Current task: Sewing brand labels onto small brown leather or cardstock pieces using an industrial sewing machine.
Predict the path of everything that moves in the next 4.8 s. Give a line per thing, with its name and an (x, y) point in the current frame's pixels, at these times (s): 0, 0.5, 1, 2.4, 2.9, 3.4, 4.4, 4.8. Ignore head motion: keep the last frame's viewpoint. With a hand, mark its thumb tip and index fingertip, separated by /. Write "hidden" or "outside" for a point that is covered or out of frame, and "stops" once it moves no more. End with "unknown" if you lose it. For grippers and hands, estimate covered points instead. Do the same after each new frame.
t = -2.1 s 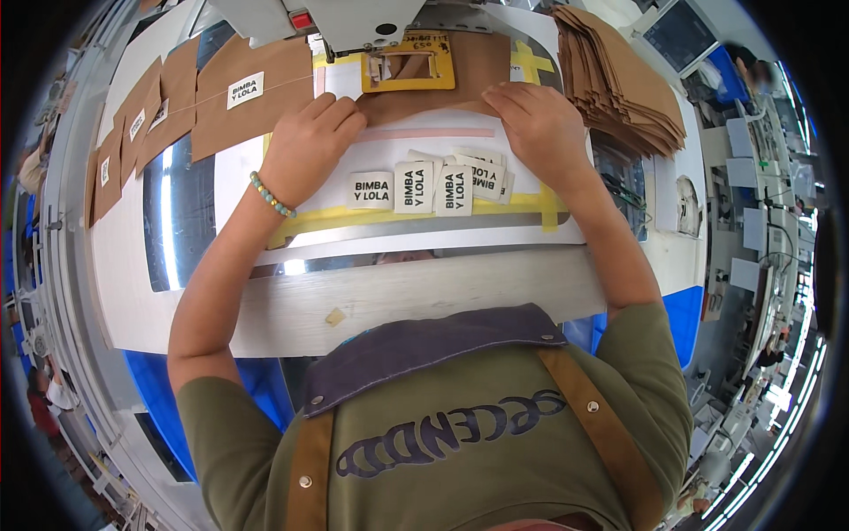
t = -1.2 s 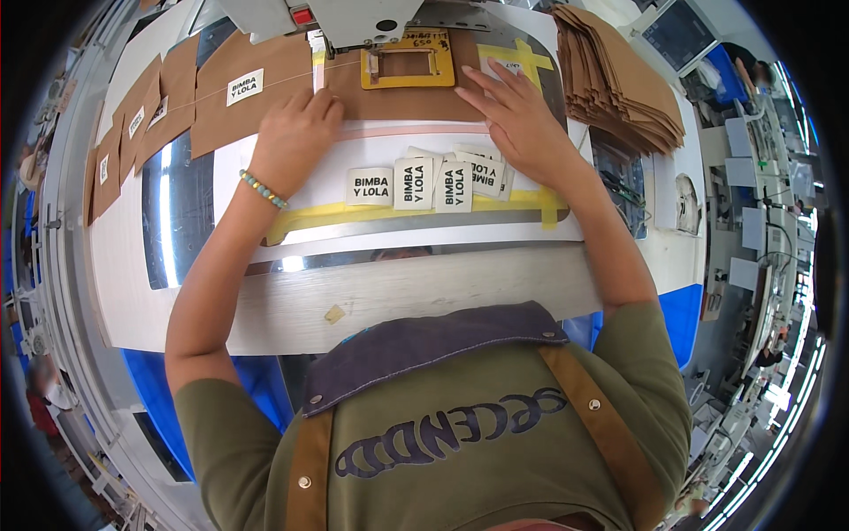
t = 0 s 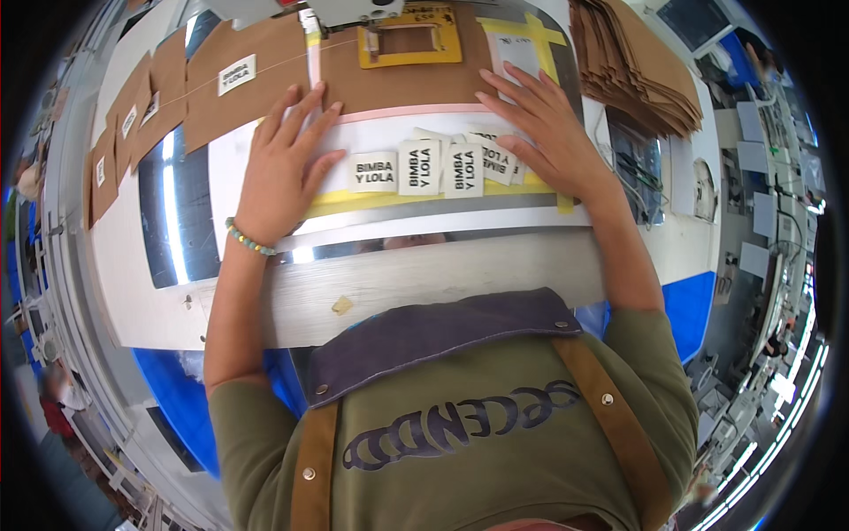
white BIMBA Y LOLA label: (373, 171) (373, 171) (372, 174) (405, 48) (400, 48) (408, 46) (367, 50) (367, 50)
left hand: (332, 152)/(335, 106) (331, 150)/(335, 107) (366, 198)/(369, 153) (382, 101)/(383, 55) (373, 99)/(373, 62) outside (326, 133)/(348, 106) (332, 118)/(347, 79)
right hand: (496, 141)/(483, 97) (497, 138)/(485, 98) (452, 181)/(433, 163) (434, 48)/(425, 42) (430, 67)/(400, 54) (448, 61)/(404, 54) (460, 62)/(431, 35) unknown

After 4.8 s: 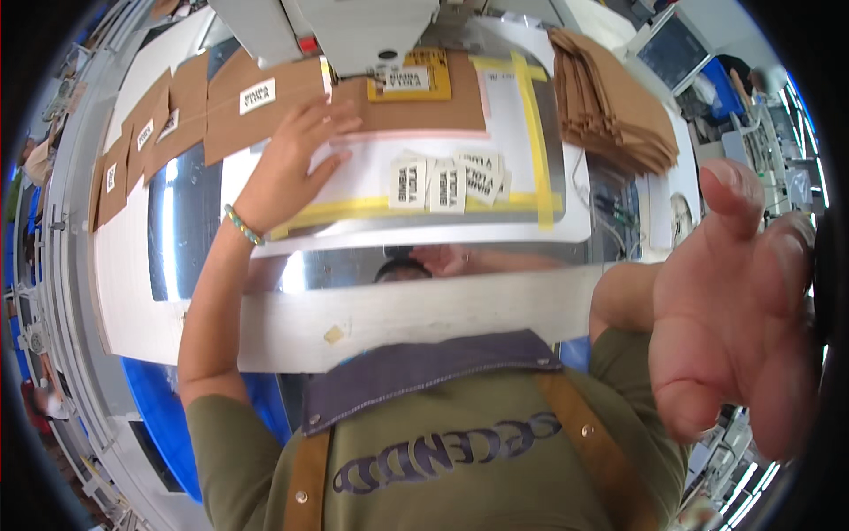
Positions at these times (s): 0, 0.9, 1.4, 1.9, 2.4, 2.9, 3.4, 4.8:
brown fabric piece: (409, 96) (409, 96) (409, 96) (409, 96) (409, 96) (389, 121) (399, 145) (255, 129)
white BIMBA Y LOLA label: (406, 80) (406, 80) (406, 80) (406, 80) (406, 80) (388, 108) (386, 142) (249, 127)
brown fabric piece with label: (261, 98) (261, 98) (261, 98) (261, 98) (261, 98) (261, 98) (275, 153) (180, 158)
left hand: (336, 159)/(351, 124) (364, 139)/(374, 104) (367, 137)/(378, 105) (368, 133)/(376, 101) (318, 142)/(319, 95) (329, 142)/(333, 104) (310, 187)/(323, 177) (413, 364)/(456, 345)
right hand: (702, 440)/(774, 461) (700, 496)/(724, 527) (512, 115)/(490, 83) (495, 113)/(482, 102) (472, 142)/(462, 125) (467, 170)/(461, 146) (460, 180)/(461, 170) (635, 91)/(633, 86)

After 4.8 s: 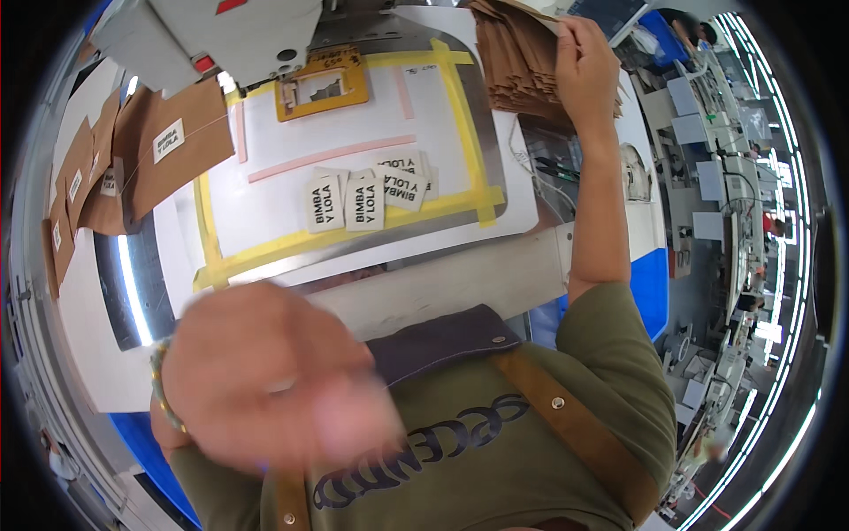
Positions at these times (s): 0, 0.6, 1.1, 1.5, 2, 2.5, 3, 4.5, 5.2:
brown fabric piece: (537, 29) (401, 87) (370, 95) (383, 93) (332, 104) (309, 109) (318, 113) stops
white BIMBA Y LOLA label: (403, 189) (403, 189) (403, 189) (403, 189) (403, 189) (403, 189) (403, 189) (403, 189) (339, 159)
left hand: (329, 348)/(363, 319) (347, 172)/(360, 133) (305, 160)/(317, 146) (331, 151)/(339, 139) (263, 155)/(272, 142) (258, 191)/(269, 150) (256, 194)/(258, 148) (264, 196)/(263, 158) (321, 168)/(327, 155)
right hand: (557, 30)/(555, 26) (376, 159)/(363, 154) (421, 138)/(416, 120) (427, 142)/(424, 122) (416, 143)/(408, 113) (408, 152)/(396, 104) (406, 170)/(393, 123) (417, 164)/(401, 125) (358, 157)/(353, 151)

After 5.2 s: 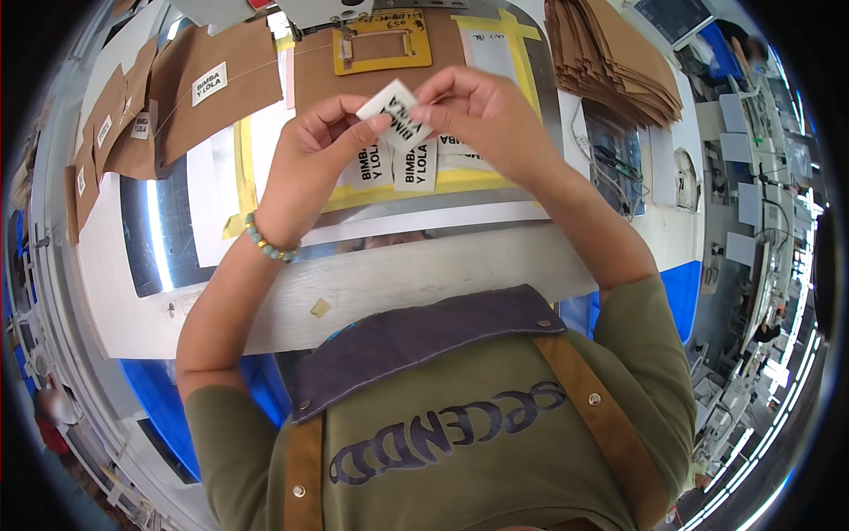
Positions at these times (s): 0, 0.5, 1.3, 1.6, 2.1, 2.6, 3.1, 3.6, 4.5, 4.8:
white BIMBA Y LOLA label: (395, 114) (381, 122) (376, 49) (372, 45) (377, 43) (376, 42) (372, 44) (373, 42) (346, 33) (346, 33)
left hand: (377, 120)/(383, 108) (379, 139)/(370, 90) (354, 112)/(365, 63) (372, 112)/(370, 60) (368, 110)/(358, 53) (365, 111)/(363, 57) (346, 94)/(347, 55) (325, 102)/(332, 60) (319, 521)/outside (291, 124)/(304, 76)
right hand: (418, 114)/(413, 107) (393, 129)/(380, 123) (388, 38)/(384, 32) (402, 55)/(399, 41) (405, 105)/(399, 65) (406, 96)/(403, 59) (385, 85)/(377, 60) (377, 85)/(366, 59) (375, 69)/(365, 36) (472, 25)/(464, 2)

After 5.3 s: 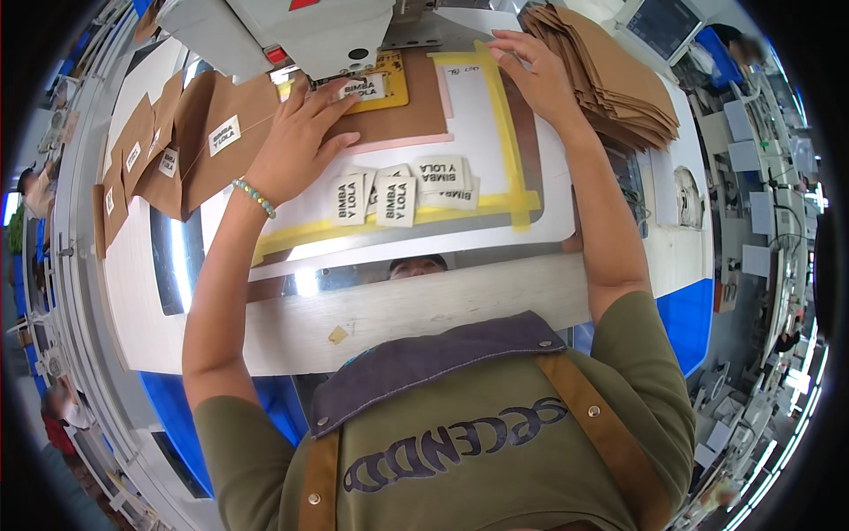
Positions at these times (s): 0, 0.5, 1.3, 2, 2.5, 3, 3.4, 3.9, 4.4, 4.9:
brown fabric piece: (228, 135) (228, 135) (228, 135) (228, 135) (228, 135) (234, 156) hidden hidden hidden hidden
brown fabric piece: (371, 106) (371, 106) (371, 106) (371, 106) (386, 112) (364, 120) (231, 127) (251, 117) stops
white BIMBA Y LOLA label: (224, 134) (224, 134) (224, 134) (224, 134) (224, 134) (224, 158) hidden hidden hidden hidden
white BIMBA Y LOLA label: (363, 89) (363, 89) (363, 89) (363, 89) (390, 94) (341, 119) (223, 130) (245, 112) stops
left hand: (344, 136)/(351, 94) (353, 136)/(359, 103) (365, 121)/(369, 90) (310, 131)/(310, 91) (334, 133)/(338, 108) (289, 154)/(287, 152) (189, 164)/(190, 156) (220, 148)/(229, 111) (342, 164)/(361, 130) (368, 178)/(385, 150)
right hand: (493, 55)/(488, 46) (495, 59)/(490, 49) (502, 62)/(498, 53) (443, 122)/(425, 100) (447, 133)/(448, 109) (455, 157)/(453, 146) (573, 89)/(576, 79) (624, 80)/(622, 80) (599, 75)/(598, 72) (600, 73)/(597, 78)

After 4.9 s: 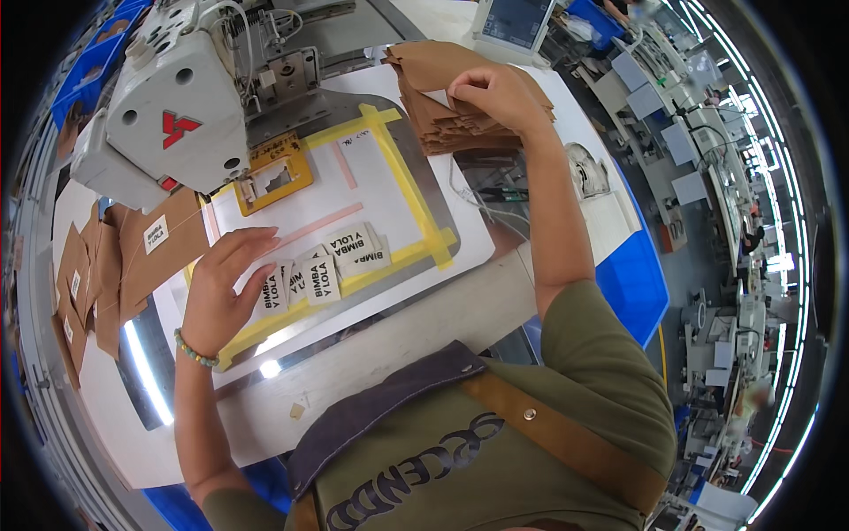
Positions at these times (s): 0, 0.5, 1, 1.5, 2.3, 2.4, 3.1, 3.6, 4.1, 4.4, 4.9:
brown fabric piece: (458, 70) (422, 87) (353, 143) (279, 190) (277, 199) stops
white BIMBA Y LOLA label: (349, 243) (349, 243) (349, 243) (349, 243) (349, 243) (349, 243) (349, 243) (349, 243) (349, 243) (346, 248) (347, 225)
left hand: (267, 271)/(273, 242) (298, 241)/(303, 200) (314, 213)/(320, 202) (232, 256)/(236, 237) (248, 286)/(240, 245) (246, 285)/(234, 243) (240, 289)/(236, 261) (229, 286)/(224, 256) (272, 290)/(270, 253) (291, 291)/(285, 246) (289, 290)/(286, 249)
right hand: (455, 92)/(455, 98) (380, 142)/(380, 137) (376, 206)/(368, 192) (360, 212)/(344, 187) (371, 227)/(347, 190) (367, 226)/(345, 188) (370, 236)/(345, 203) (377, 215)/(357, 186) (362, 239)/(359, 217) (370, 256)/(354, 227) (356, 237)/(364, 219)

